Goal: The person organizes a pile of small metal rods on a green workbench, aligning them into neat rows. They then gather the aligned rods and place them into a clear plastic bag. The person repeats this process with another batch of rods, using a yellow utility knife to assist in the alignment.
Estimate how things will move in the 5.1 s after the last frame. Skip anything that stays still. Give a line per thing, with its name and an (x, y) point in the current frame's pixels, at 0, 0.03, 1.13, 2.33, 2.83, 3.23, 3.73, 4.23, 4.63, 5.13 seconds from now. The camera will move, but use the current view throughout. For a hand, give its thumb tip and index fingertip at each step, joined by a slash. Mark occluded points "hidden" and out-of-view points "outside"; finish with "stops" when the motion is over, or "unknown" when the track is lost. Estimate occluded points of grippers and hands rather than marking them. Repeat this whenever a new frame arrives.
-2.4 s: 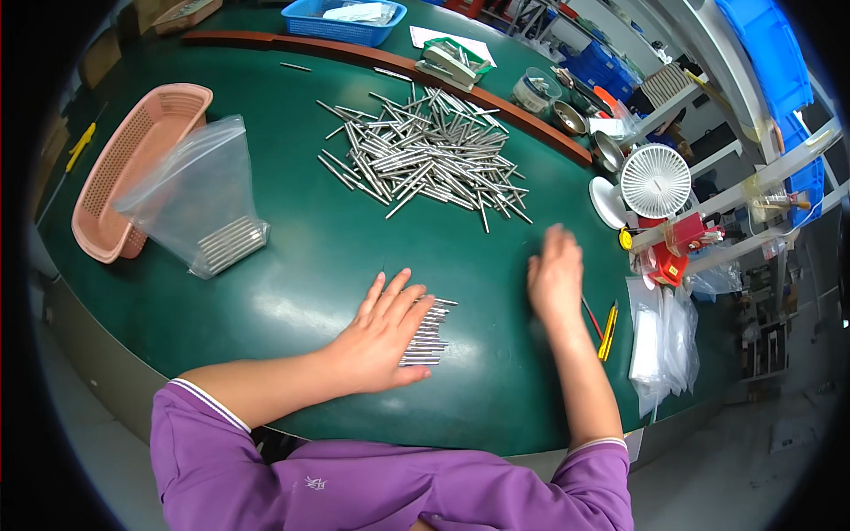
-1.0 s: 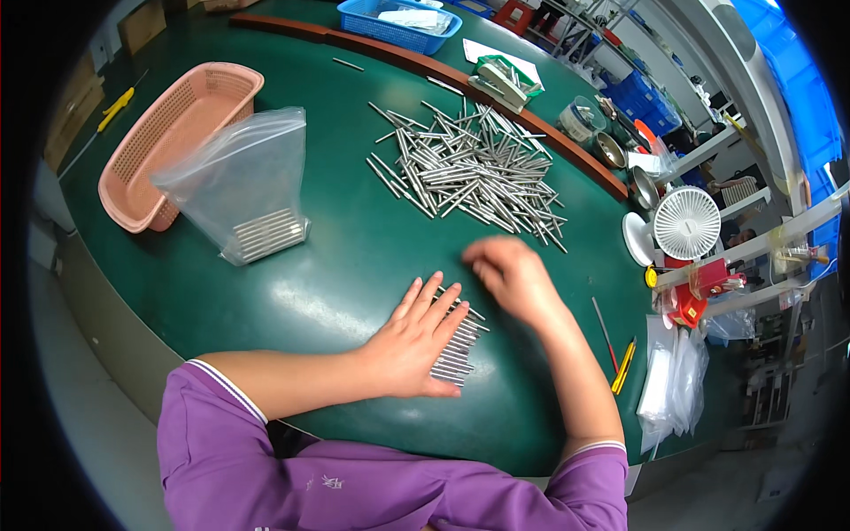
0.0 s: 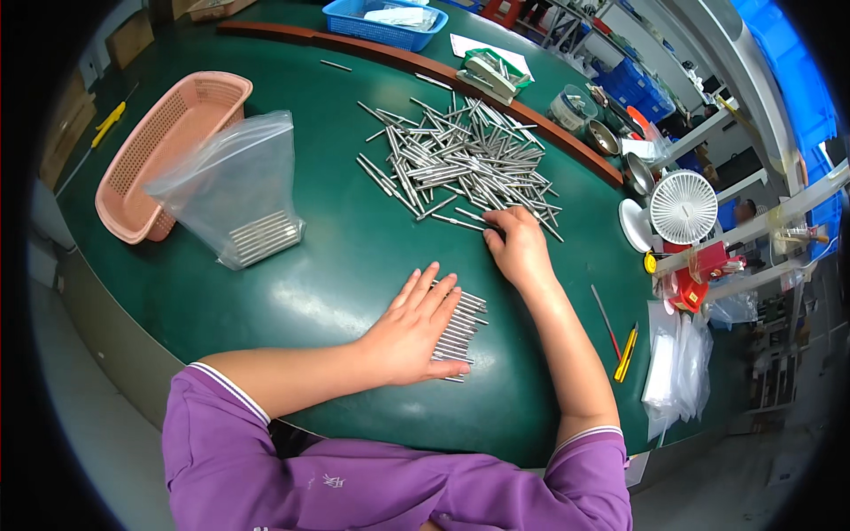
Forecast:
batch of small metal rods: (454, 332) (454, 331) (442, 331) (444, 325) (442, 320) (440, 321) (440, 342) (537, 406) (540, 408) (525, 409)
single small metal rod: hidden hidden hidden (460, 250) (469, 265) (447, 242) hidden hidden hidden hidden
left hand: (463, 369)/(455, 287) (463, 369)/(455, 288) (431, 303)/(430, 242) (423, 298)/(436, 241) (416, 273)/(438, 223) (427, 277)/(430, 210) (413, 365)/(455, 309) (504, 399)/(554, 411) (498, 417)/(551, 385) (477, 456)/(529, 394)
right hand: (490, 228)/(491, 214) (485, 230)/(486, 216) (494, 221)/(496, 212) (474, 260)/(476, 249) (489, 269)/(493, 265) (442, 246)/(443, 236) (461, 317)/(457, 300) (518, 427)/(564, 406) (499, 449)/(546, 404) (502, 454)/(544, 401)

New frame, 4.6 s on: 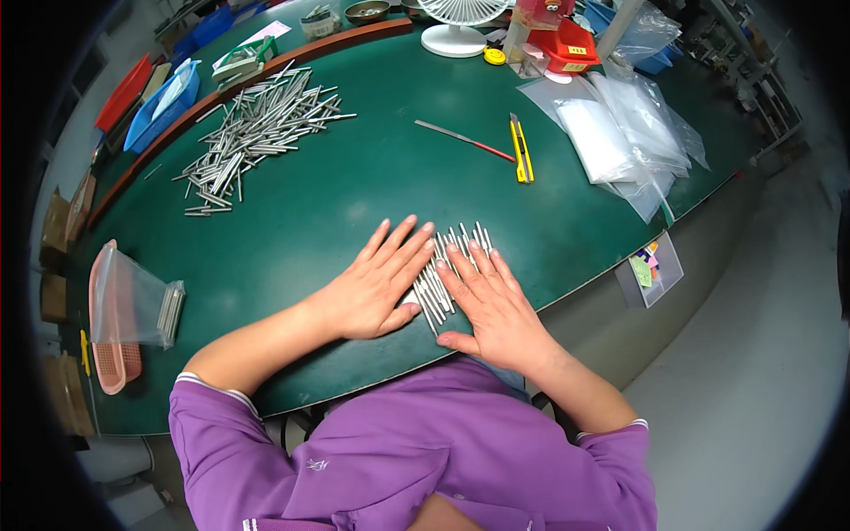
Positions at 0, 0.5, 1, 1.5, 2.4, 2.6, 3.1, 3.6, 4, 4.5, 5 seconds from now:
batch of small metal rods: (445, 272) (425, 284) (435, 274) (433, 272) (420, 278) (424, 283) (428, 286) (438, 283) (438, 279) (438, 278) (449, 275)
left hand: (412, 309)/(432, 242) (422, 360)/(410, 267) (432, 367)/(447, 300) (459, 369)/(488, 355) (397, 346)/(388, 311) (403, 352)/(391, 317) (417, 355)/(402, 322) (438, 361)/(458, 311) (447, 361)/(470, 319) (446, 364)/(465, 308) (467, 355)/(486, 298)
right hand: (440, 340)/(443, 264) (442, 344)/(430, 263) (473, 316)/(452, 229) (482, 206)/(415, 226) (395, 194)/(348, 247) (398, 198)/(351, 253) (392, 193)/(346, 257) (516, 313)/(467, 234) (501, 311)/(466, 226) (489, 333)/(480, 285) (504, 320)/(500, 276)

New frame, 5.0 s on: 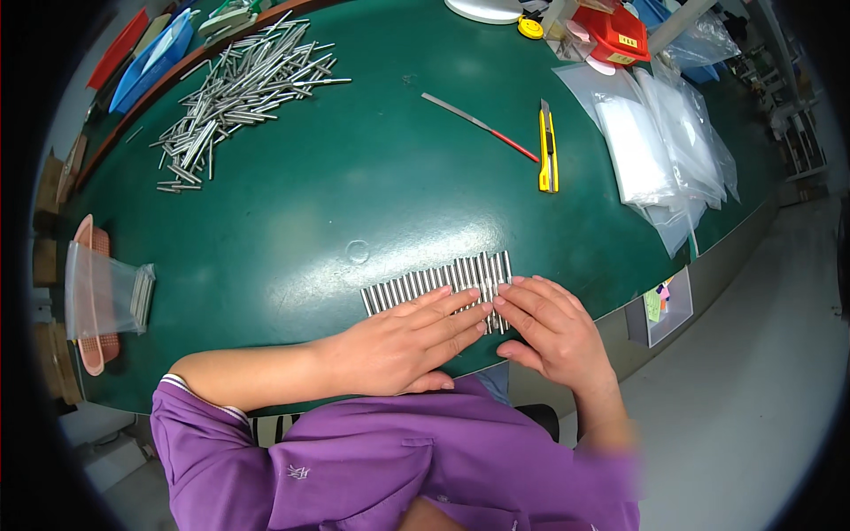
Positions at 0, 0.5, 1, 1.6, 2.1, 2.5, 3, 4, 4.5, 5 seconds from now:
batch of small metal rods: (441, 292) (425, 299) (404, 307) (373, 319) (374, 320) (394, 309) (433, 315) (433, 313) (413, 317) (396, 323)
left hand: (449, 385)/(481, 326) (425, 394)/(452, 332) (386, 404)/(410, 345) (338, 416)/(356, 364) (336, 413)/(355, 362) (367, 393)/(397, 346) (413, 336)/(469, 291) (415, 322)/(476, 288) (375, 318)/(444, 292) (352, 324)/(417, 301)
right hand: (497, 352)/(501, 303) (468, 362)/(469, 311) (434, 372)/(428, 324) (389, 393)/(370, 344) (388, 394)/(369, 343) (433, 366)/(410, 327) (501, 292)/(491, 280) (500, 311)/(488, 295) (478, 313)/(459, 298) (451, 319)/(428, 304)

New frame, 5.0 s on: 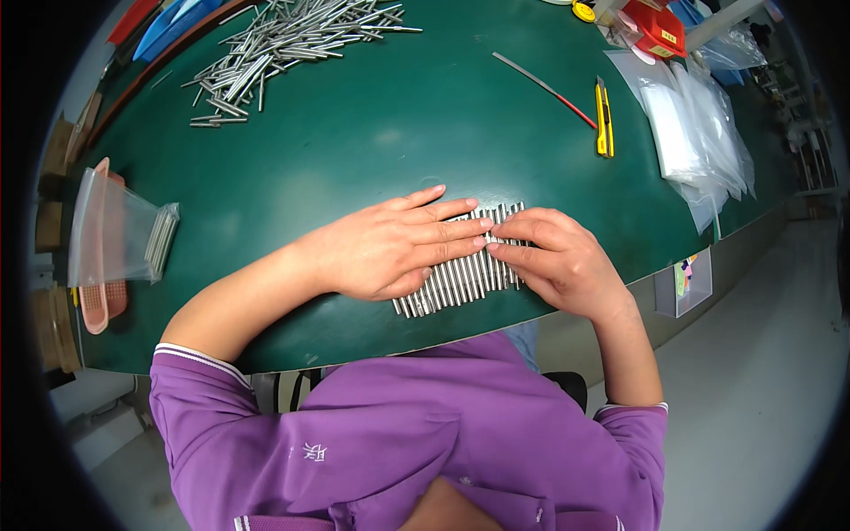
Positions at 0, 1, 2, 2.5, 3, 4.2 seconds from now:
batch of small metal rods: (460, 265) (426, 272) (456, 267) (497, 259) (504, 269) (481, 274)
yellow utility knife: (603, 118) (603, 118) (603, 118) (603, 118) (603, 118) (498, 199)
left hand: (410, 267)/(485, 243) (363, 289)/(430, 258) (405, 276)/(476, 240) (493, 268)/(542, 225) (509, 279)/(554, 238) (432, 347)/(488, 249)
right hand: (513, 265)/(496, 246) (475, 275)/(452, 260) (508, 267)/(495, 250) (552, 268)/(556, 229) (581, 243)/(591, 205) (513, 222)/(512, 200)

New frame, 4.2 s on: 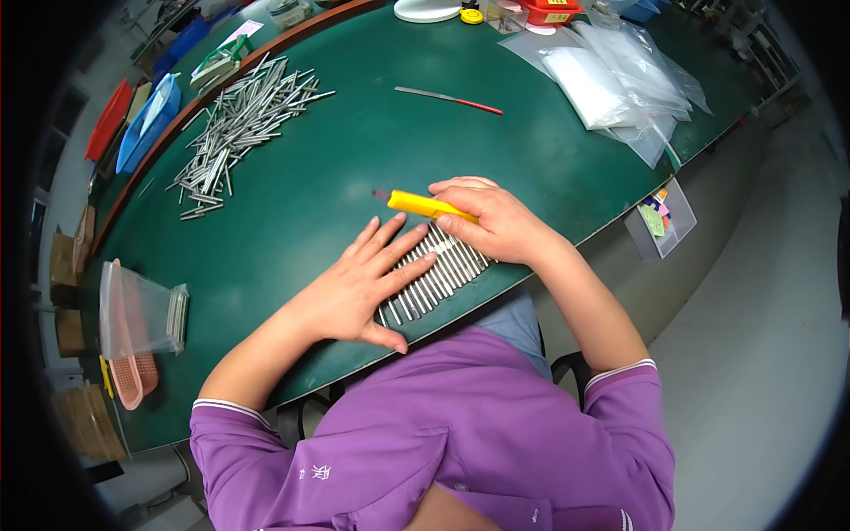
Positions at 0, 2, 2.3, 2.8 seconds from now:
batch of small metal rods: (432, 275) (454, 287) (458, 283) (453, 277)
yellow utility knife: (428, 207) (519, 92) stops
thin metal file with red handle: (450, 98) (454, 128) (461, 124) hidden
left hand: (409, 350)/(431, 251) (490, 284)/(521, 250) (505, 258)/(520, 244) (514, 247)/(520, 240)
right hand: (441, 220)/(439, 203) (486, 132)/(487, 126) (474, 123)/(479, 116) (660, 262)/(655, 261)

